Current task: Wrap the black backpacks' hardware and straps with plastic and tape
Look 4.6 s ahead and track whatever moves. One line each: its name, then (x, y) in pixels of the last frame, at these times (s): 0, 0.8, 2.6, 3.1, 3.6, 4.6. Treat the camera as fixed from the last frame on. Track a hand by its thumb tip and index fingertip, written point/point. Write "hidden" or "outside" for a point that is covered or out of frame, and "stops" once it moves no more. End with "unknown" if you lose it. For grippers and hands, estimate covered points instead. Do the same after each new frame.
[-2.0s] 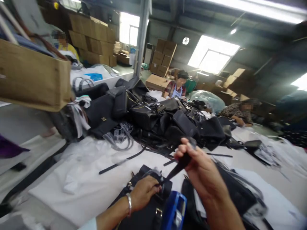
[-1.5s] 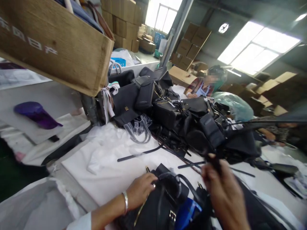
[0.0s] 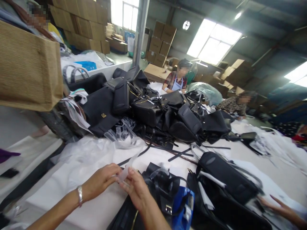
black backpack with gold zipper and straps: (150, 199) (150, 199) (151, 226) (144, 212) (147, 215) (145, 226)
clear plastic sleeve: (125, 171) (134, 174) hidden hidden hidden hidden
clear plastic strap sleeve: hidden hidden hidden (101, 204) (108, 219) (119, 217)
left hand: (120, 176)/(120, 178) (138, 173)/(141, 174) unknown
right hand: (131, 168)/(126, 171) (128, 185)/(127, 182) (168, 204)/(166, 213) (139, 227)/(137, 204) outside (145, 201)/(140, 201)

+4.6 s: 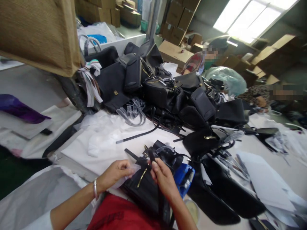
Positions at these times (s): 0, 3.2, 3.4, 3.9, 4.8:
black backpack with gold zipper and straps: (151, 179) (157, 167) (160, 168) (153, 169) (148, 170)
clear plastic strap sleeve: (130, 171) (137, 143) (138, 148) (133, 146) (127, 145)
left hand: (134, 171)/(131, 174) (140, 138)/(138, 143) (143, 135)/(142, 139) (147, 145)/(148, 146) (123, 146)/(120, 148)
right hand: (152, 163)/(147, 164) (212, 152)/(209, 154) (227, 162)/(222, 163) (185, 163)/(183, 165) (148, 167)/(145, 172)

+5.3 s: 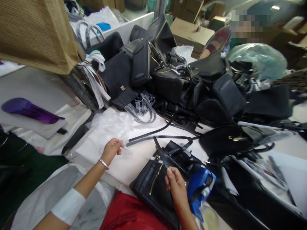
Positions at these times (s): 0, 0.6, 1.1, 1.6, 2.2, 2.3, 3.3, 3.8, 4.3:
black backpack with gold zipper and straps: (163, 182) (162, 178) (161, 179) (162, 179) (173, 184) (173, 182) (166, 181) hidden hidden
clear plastic sleeve: hidden hidden (120, 132) (116, 138) (135, 187) (136, 188) hidden hidden hidden
translucent plastic strap sleeve: hidden hidden hidden hidden hidden hidden hidden (164, 121) (154, 129)
left hand: (124, 143)/(121, 146) (136, 161)/(135, 163) (122, 138)/(123, 134) (116, 134)/(118, 136) (138, 185)/(133, 192) (140, 187)/(135, 195) (118, 140)/(120, 139) (165, 122)/(164, 119) (155, 128)/(154, 127)
right hand: (169, 171)/(167, 174) (162, 178)/(161, 180) (158, 179)/(156, 181) (163, 182)/(161, 176) (139, 189)/(140, 190) (142, 191)/(141, 193) (174, 192)/(167, 192) unknown

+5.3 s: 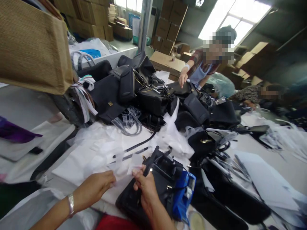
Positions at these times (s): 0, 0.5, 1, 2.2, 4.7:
black backpack with gold zipper and straps: (153, 187) (160, 178) (161, 183) (152, 193) (156, 179)
translucent plastic strap sleeve: (122, 174) (130, 178) (134, 177) (129, 182) (100, 169)
left hand: (114, 183)/(117, 186) (132, 172)/(133, 179) unknown
right hand: (134, 170)/(136, 168) (129, 180)/(130, 179) (146, 177)/(146, 168) (171, 210)/(166, 214) (138, 177)/(137, 177)

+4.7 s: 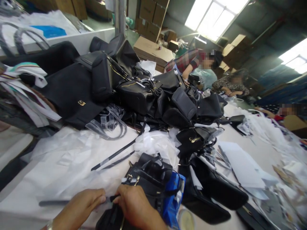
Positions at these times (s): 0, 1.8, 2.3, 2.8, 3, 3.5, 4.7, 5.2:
black backpack with gold zipper and straps: (143, 190) (148, 167) stops
bundle of white plastic sleeves: (157, 144) (157, 144) (157, 144) (165, 133) (167, 130) (161, 123) (152, 138) (158, 138)
right hand: (118, 201)/(117, 200) (154, 135)/(152, 129) (157, 132)/(154, 128) (175, 123)/(172, 120) (176, 117)/(172, 115) (167, 113)/(163, 103) (170, 146)/(170, 141) (165, 150)/(166, 148)

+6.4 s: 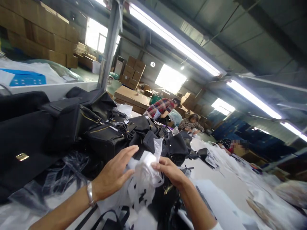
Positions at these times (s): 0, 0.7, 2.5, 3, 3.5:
bundle of white plastic sleeves: (145, 172) (138, 172) (114, 172) hidden hidden
left hand: (133, 168)/(139, 150) (143, 183)/(153, 159) outside/(23, 181) unknown
right hand: (153, 165)/(149, 165) (146, 163)/(141, 164) (190, 166)/(173, 147) unknown

